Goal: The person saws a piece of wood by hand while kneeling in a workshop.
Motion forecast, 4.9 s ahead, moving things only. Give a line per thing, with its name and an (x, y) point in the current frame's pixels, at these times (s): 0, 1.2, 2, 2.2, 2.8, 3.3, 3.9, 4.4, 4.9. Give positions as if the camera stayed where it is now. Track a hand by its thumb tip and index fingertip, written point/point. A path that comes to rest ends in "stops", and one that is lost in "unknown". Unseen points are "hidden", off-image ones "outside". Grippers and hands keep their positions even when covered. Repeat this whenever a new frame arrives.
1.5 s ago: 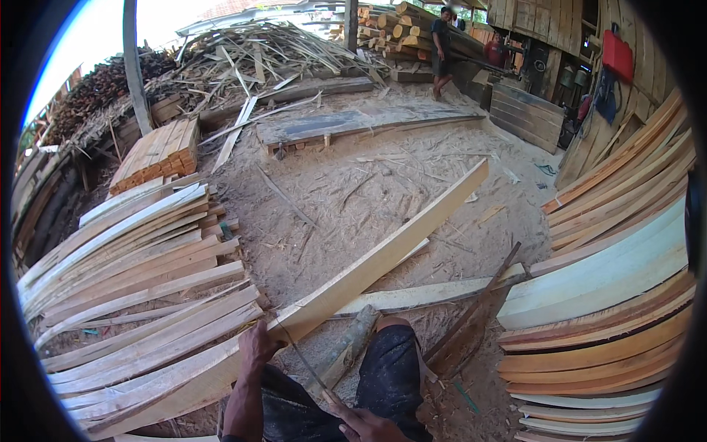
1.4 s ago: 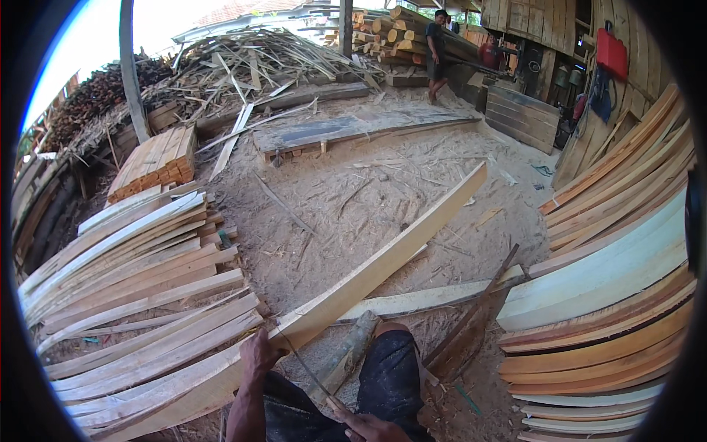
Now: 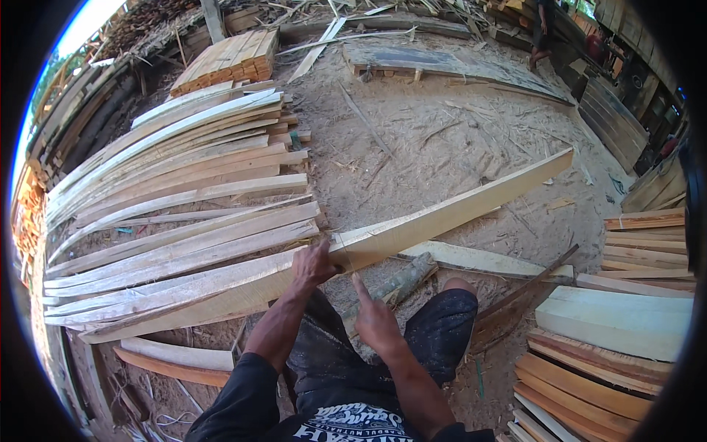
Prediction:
curved hand saw with wooden handle: (352, 272) (376, 339) (347, 294) (357, 293) (435, 243) (506, 343) (554, 332) stops
long pale plank with bark edge: (243, 296) (247, 295) (241, 293) (233, 298) (228, 293) (269, 276) stops
short pale board: hidden hidden hidden (449, 235) (449, 235) (492, 244) (499, 247) (518, 302) (502, 257)
left hand: (345, 267)/(328, 248) (343, 269)/(328, 251) (345, 268)/(327, 250) (345, 268)/(328, 249) (346, 256)/(329, 236) (393, 306)/(382, 279) (393, 319)/(391, 292) (467, 326)/(467, 351) (496, 352)/(498, 358)
right hand: (368, 318)/(366, 284) (392, 384)/(388, 353) (391, 375)/(388, 343) (393, 363)/(391, 331) (441, 342)/(458, 313) (454, 376)/(466, 371) (478, 338)/(492, 331) (479, 392)/(475, 384) (468, 421)/(468, 412)

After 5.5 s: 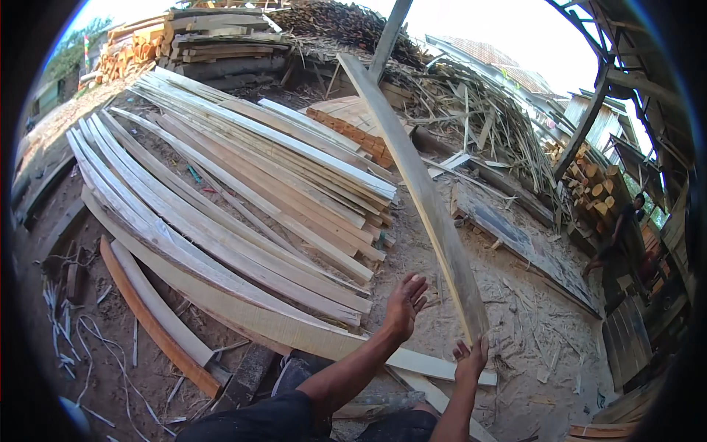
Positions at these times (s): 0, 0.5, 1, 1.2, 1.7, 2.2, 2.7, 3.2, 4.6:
long pale plank with bark edge: (215, 302) (235, 305) (220, 328) (239, 346) (385, 365) (421, 393) (394, 385) (415, 391) (409, 389)
short pale board: (422, 193) (342, 134) (342, 134) (342, 134) (342, 134) hidden hidden hidden hidden
dark brown wooden stick: outside outside outside outside outside outside outside (480, 418) (480, 385)
left hand: (418, 287)/(417, 281) (224, 309)/(216, 316) (205, 307)/(216, 310) (177, 294)/(192, 291) (285, 340)/(298, 339) (364, 374)/(361, 380) (309, 363)/(292, 342) (338, 374)/(325, 352) (367, 377)/(370, 364)
right hand: (481, 342)/(485, 345) (342, 336)/(357, 332) (365, 363)/(386, 371) (466, 371)/(474, 367) (447, 403)/(444, 409) (365, 435)/outside (400, 432)/(399, 437) (447, 417)/(443, 417) outside

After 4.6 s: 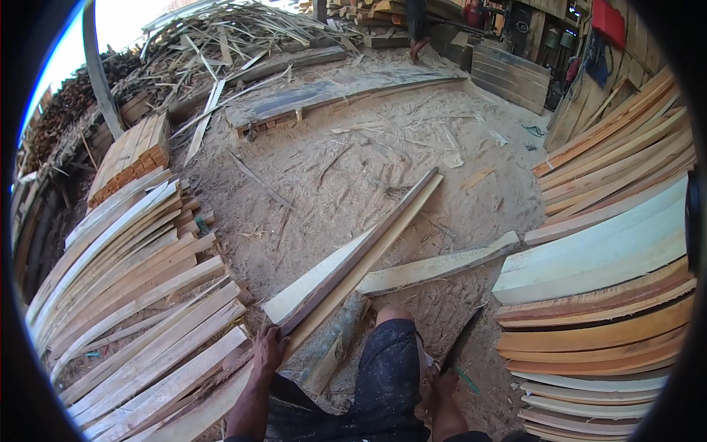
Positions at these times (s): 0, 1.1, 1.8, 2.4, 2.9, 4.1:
curved hand saw with wooden handle: (458, 345) (472, 348) (289, 354) (316, 366) (287, 371) (295, 373)
long pale plank with bark edge: (309, 324) (282, 346) (283, 353) (290, 346) (300, 319) (273, 342)
dark brown wooden stick: (359, 253) (344, 261) (345, 264) (360, 257) (359, 244) (408, 282)
left hand: (288, 341)/(277, 329) (266, 330)/(257, 324) (259, 336)/(261, 351) (266, 327)/(262, 346) (249, 324)/(244, 337) (248, 328)/(250, 340)
right hand: (431, 368)/(450, 366) (456, 372)/(455, 372) (318, 383)/(316, 361) (348, 398)/(344, 378) (306, 383)/(299, 361) (327, 408)/(309, 379)

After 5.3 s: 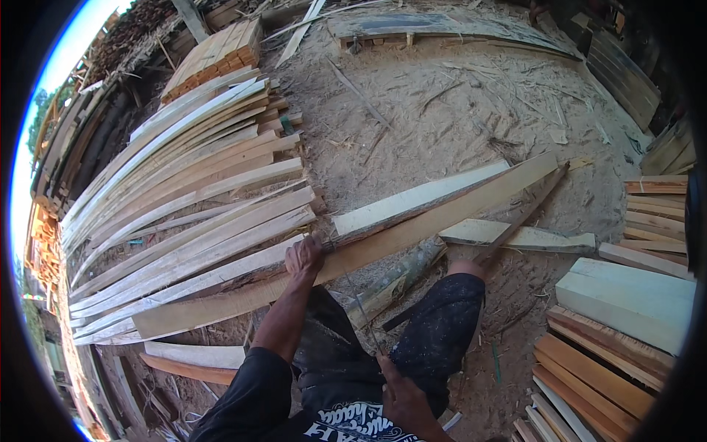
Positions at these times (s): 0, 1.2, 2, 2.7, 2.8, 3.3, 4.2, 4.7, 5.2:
curved hand saw with wooden handle: (366, 318) (366, 326) (362, 307) (349, 294) (348, 291) (354, 290) (340, 253) (343, 260) (348, 277)
long pale plank with bark edge: (348, 259) (360, 247) (360, 247) (360, 247) (360, 247) (360, 247) (353, 249) (352, 250) (348, 253)
thin strip of bark: (243, 281) (296, 228) (380, 26) (162, 353) (168, 363) (197, 349) stops
left hand: (316, 233)/(312, 246) (356, 238)/(342, 224) (426, 7)/(402, 36) (176, 359)/(177, 355) (178, 365)/(180, 362) (311, 232)/(308, 232) (323, 231)/(314, 241) stops
right hand: (381, 377)/(380, 342) (382, 386)/(382, 354) (378, 367)/(376, 335) (398, 366)/(389, 337) (396, 365)/(389, 336) (390, 371)/(388, 336) (348, 302)/(347, 269) (352, 314)/(354, 277) (364, 332)/(363, 296)

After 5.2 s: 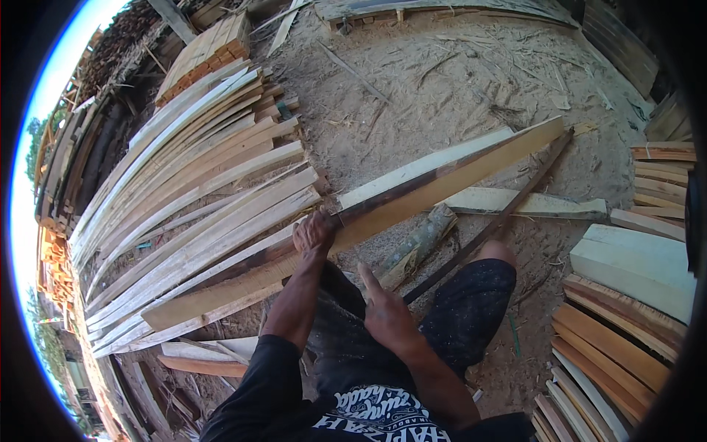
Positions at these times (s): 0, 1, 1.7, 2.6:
curved hand saw with wooden handle: (357, 254) (373, 294) (361, 234) (366, 257)
long pale plank with bark edge: (356, 229) (358, 226) (370, 223) (358, 227)
right hand: (377, 311)/(373, 273) (392, 345)/(389, 308) (373, 292)/(373, 254) (388, 319)/(385, 284)

